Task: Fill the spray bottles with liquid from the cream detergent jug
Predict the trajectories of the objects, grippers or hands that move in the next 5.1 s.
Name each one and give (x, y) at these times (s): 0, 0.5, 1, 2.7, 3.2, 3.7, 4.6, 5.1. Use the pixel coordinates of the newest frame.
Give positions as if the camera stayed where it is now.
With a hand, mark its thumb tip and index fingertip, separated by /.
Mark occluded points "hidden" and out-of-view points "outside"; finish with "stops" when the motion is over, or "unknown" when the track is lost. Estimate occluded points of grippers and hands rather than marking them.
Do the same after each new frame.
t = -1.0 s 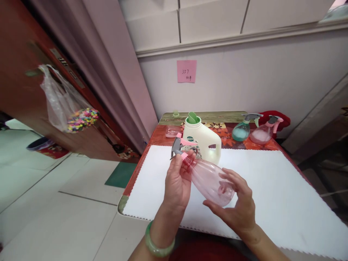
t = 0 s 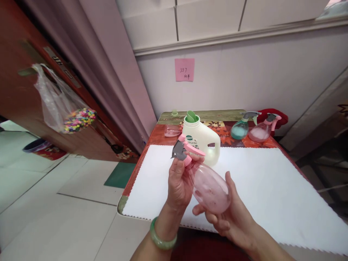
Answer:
clear pink spray bottle: (209, 188) (203, 185) (200, 187) (168, 135) stops
pink and grey spray head: (182, 149) (176, 147) (172, 149) hidden hidden hidden hidden hidden
clear pink spray bottle: (259, 133) (259, 133) (259, 133) (259, 133) (260, 130) (252, 133) (220, 146) (218, 140)
pink and grey spray head: (272, 119) (272, 119) (272, 119) (272, 119) (273, 117) (261, 113) (215, 96) (215, 72)
left hand: (181, 159)/(190, 156) (177, 156)/(184, 155) (174, 162)/(184, 157) (156, 150)/(145, 143) (162, 156)/(153, 149) (209, 114)/(207, 110) (217, 100)/(229, 103) (205, 96)/(216, 106)
right hand: (223, 172)/(195, 194) (197, 203)/(215, 173) (215, 172)/(192, 192) (258, 141)/(275, 139) (252, 130)/(268, 127) unknown

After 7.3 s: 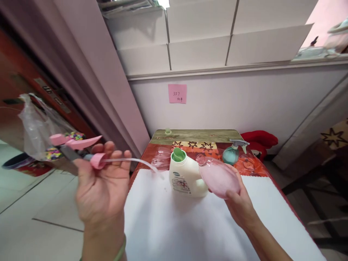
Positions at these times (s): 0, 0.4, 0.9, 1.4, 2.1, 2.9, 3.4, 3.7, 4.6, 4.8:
clear pink spray bottle: (220, 178) (208, 165) (205, 160) (204, 159) (203, 157) (200, 155) (196, 150) (191, 144) (181, 136) (182, 136)
pink and grey spray head: (75, 149) (106, 165) (114, 168) (114, 167) (121, 168) (119, 169) (120, 168) stops
left hand: (76, 154)/(101, 148) (104, 172)/(116, 167) (118, 177)/(117, 176) (119, 177)/(120, 172) (124, 178)/(123, 174) (121, 179)/(122, 175) (122, 178)/(122, 174) stops
right hand: (226, 189)/(225, 166) (210, 173)/(214, 151) (205, 166)/(211, 144) (204, 165)/(209, 144) (203, 166)/(206, 141) (201, 165)/(203, 139) (197, 160)/(199, 132) (190, 153)/(187, 126) (179, 144)/(172, 119) (180, 144)/(174, 118)

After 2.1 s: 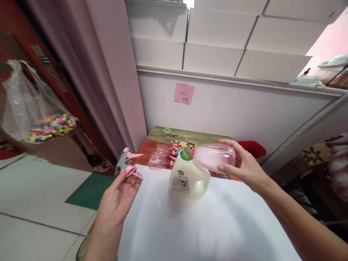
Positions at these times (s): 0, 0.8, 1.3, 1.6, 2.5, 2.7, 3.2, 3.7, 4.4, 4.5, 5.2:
clear pink spray bottle: (215, 157) (213, 156) (211, 150) (208, 143) (200, 134) (201, 135) (204, 133) (205, 136) (226, 200) (230, 208) (215, 199)
pink and grey spray head: (126, 160) (123, 161) (124, 160) (125, 160) (126, 161) (127, 161) (130, 159) (131, 159) (137, 148) (138, 147) (178, 158)
left hand: (127, 171)/(127, 167) (124, 172)/(126, 167) (125, 171)/(127, 166) (126, 171)/(127, 166) (127, 171)/(128, 165) (127, 171)/(128, 167) (131, 169)/(130, 165) (131, 170)/(132, 166) (142, 156)/(142, 154) (143, 156)/(143, 154) (182, 168)/(183, 163)
right hand: (217, 166)/(218, 143) (215, 165)/(216, 140) (212, 160)/(213, 133) (208, 151)/(205, 126) (199, 142)/(191, 117) (200, 141)/(193, 116) (202, 141)/(195, 116) (208, 143)/(201, 117) (233, 213)/(233, 181) (234, 225)/(241, 188) (209, 224)/(232, 188)

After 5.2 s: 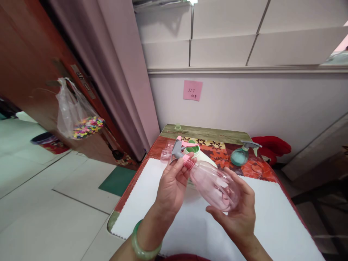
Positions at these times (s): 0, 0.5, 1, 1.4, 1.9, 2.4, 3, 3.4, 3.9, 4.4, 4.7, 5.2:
clear pink spray bottle: (215, 186) (213, 189) (210, 193) (208, 192) (205, 190) (195, 196) (148, 184) (156, 177) (163, 167) (166, 158) (169, 155) (167, 157)
pink and grey spray head: (180, 149) (184, 150) (186, 150) (184, 149) (180, 151) (179, 151) (164, 171) (171, 173) (176, 167) (179, 162) (179, 159) hidden
left hand: (184, 157)/(185, 153) (189, 158)/(191, 156) (190, 162)/(193, 158) (186, 160)/(191, 156) (183, 162)/(189, 157) (177, 163)/(184, 157) (150, 189)/(155, 176) (157, 183)/(162, 170) (161, 172)/(170, 165) (167, 164)/(175, 157) (169, 163)/(176, 151) (152, 171)/(148, 166)
right hand: (209, 207)/(232, 177) (208, 195)/(226, 194) (230, 184)/(194, 191) (202, 214)/(219, 180) (229, 200)/(207, 178) (205, 215)/(191, 183) (195, 210)/(195, 204) (203, 211)/(203, 207) (202, 212)/(203, 208) (201, 212)/(202, 208) (222, 186)/(226, 180) (231, 153)/(247, 152)

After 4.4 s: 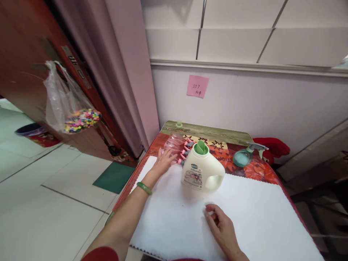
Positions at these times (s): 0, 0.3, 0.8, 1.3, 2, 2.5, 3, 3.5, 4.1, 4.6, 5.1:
clear green spray bottle: (242, 159) (242, 159) (244, 155) (258, 169) (229, 218) (234, 204) (224, 200) (241, 177) (233, 157) (231, 151) (226, 138)
pale green and grey spray head: (257, 148) (257, 148) (255, 146) (277, 137) (228, 160) (209, 154) (198, 146) (123, 147) (145, 179) stops
left hand: (169, 163)/(178, 155) (172, 162)/(179, 150) (155, 171)/(150, 165) (213, 175)/(211, 161) (220, 174)/(232, 171) (213, 166)/(221, 166) (203, 159)/(210, 156) (115, 154)/(126, 148) (146, 185)/(148, 178) stops
right hand: (207, 215)/(206, 210) (228, 189)/(231, 182) (236, 154)/(251, 153) (250, 178)/(256, 156) (243, 199)/(205, 233) (227, 227)/(245, 186) (231, 226)/(229, 187) (243, 193)/(251, 168) (235, 169)/(242, 142) (235, 165)/(235, 135) (231, 149)/(225, 121)

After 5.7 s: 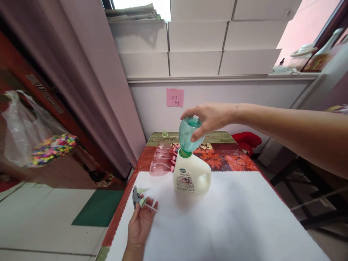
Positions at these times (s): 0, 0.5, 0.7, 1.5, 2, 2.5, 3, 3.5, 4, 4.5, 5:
clear green spray bottle: (191, 135) (190, 133) (190, 132) (190, 132) (191, 133) (193, 132) (216, 144) (215, 214) (216, 228) (209, 222) (209, 227)
pale green and grey spray head: (138, 197) (138, 197) (138, 196) (139, 196) (139, 196) (139, 196) (140, 196) (138, 178) (147, 184) (172, 191) (175, 192)
left hand: (140, 205)/(140, 196) (140, 205)/(140, 195) (141, 205)/(140, 195) (142, 205)/(142, 196) (142, 205)/(142, 196) (142, 204)/(142, 196) (140, 203)/(140, 198) (138, 186)/(143, 181) (148, 192)/(155, 189) (175, 197)/(181, 193) (178, 199)/(185, 194)
right hand: (191, 141)/(181, 121) (190, 139)/(180, 119) (189, 138)/(180, 119) (189, 138)/(181, 119) (189, 138)/(182, 119) (192, 137)/(185, 119) (226, 143)/(218, 135) (229, 230)/(219, 197) (228, 248)/(222, 206) (209, 248)/(221, 206) (205, 241)/(219, 237)

